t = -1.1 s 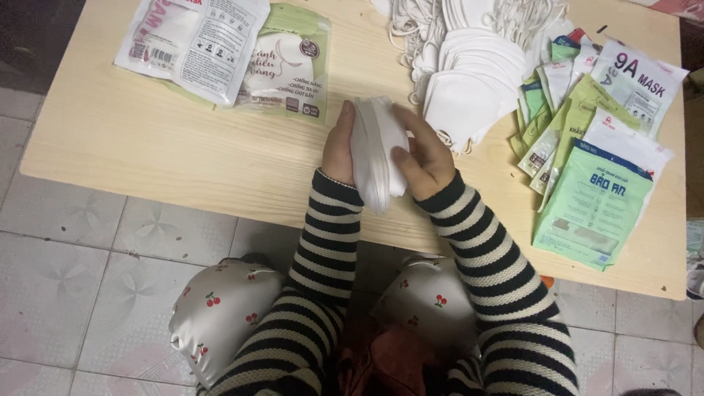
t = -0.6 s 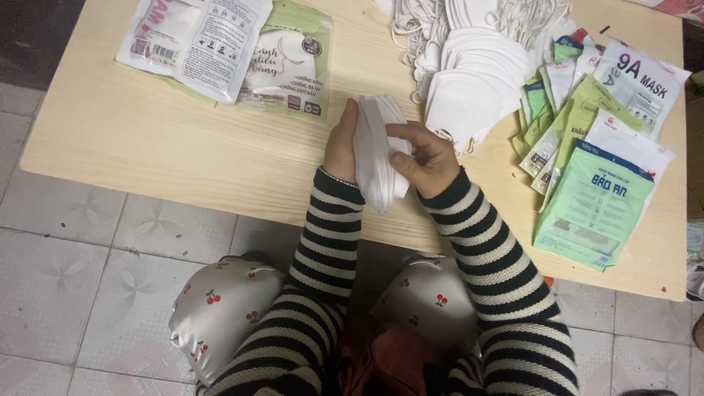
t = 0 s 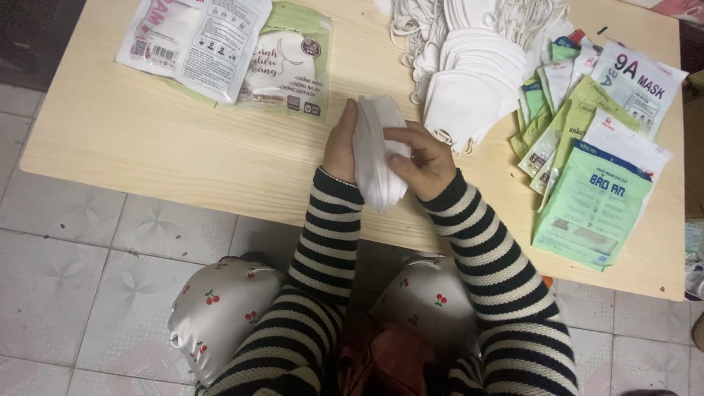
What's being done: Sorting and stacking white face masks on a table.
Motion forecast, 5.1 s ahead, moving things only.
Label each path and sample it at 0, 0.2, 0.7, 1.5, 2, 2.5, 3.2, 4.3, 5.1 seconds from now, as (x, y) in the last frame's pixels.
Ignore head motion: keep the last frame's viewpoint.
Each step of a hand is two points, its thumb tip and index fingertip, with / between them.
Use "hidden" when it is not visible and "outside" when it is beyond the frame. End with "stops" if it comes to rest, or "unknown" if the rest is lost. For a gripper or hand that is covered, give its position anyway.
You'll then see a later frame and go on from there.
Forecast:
stack of white face masks: (380, 151) (379, 151) (380, 151) (379, 151) (380, 151) (382, 152) (382, 151) (386, 150) (413, 110)
left hand: (354, 98)/(374, 99) (354, 97)/(375, 99) (354, 104)/(370, 100) (356, 102)/(368, 97) (357, 103)/(372, 98) (354, 105)/(364, 101) (360, 105)/(369, 99) (368, 112)/(378, 113) (409, 134)/(402, 110)
right hand: (391, 156)/(383, 131) (387, 157)/(383, 128) (390, 153)/(380, 132) (392, 148)/(385, 122) (390, 151)/(390, 119) (387, 156)/(381, 132) (388, 156)/(383, 130) (389, 150)/(397, 117) (423, 130)/(447, 105)

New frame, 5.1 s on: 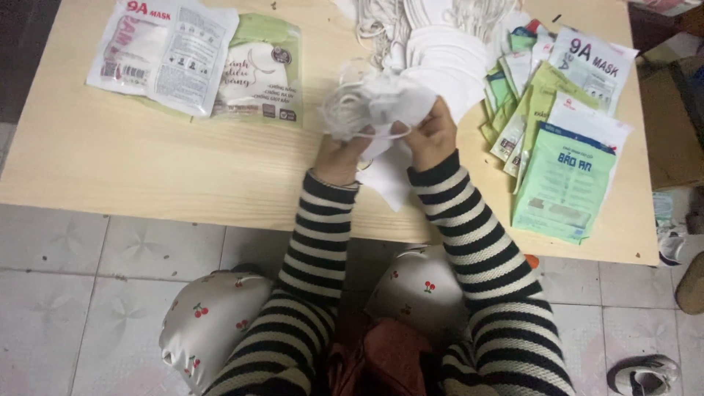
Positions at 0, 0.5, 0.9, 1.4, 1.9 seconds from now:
stack of white face masks: (383, 101) (347, 107) (326, 97) (287, 88) (256, 98)
single white face mask: (385, 176) (385, 167) (414, 133) (446, 103) (446, 103)
green Bao An mask pouch: (563, 183) (563, 183) (563, 183) (573, 178) (511, 175)
left hand: (380, 125)/(372, 102) (347, 120)/(342, 103) (329, 115)/(320, 98) (280, 107)/(286, 91) (249, 117)/(258, 97)
right hand: (394, 120)/(414, 94) (382, 172)/(382, 155) (421, 137)/(420, 130) (513, 171)/(556, 136) (519, 146)/(544, 101)

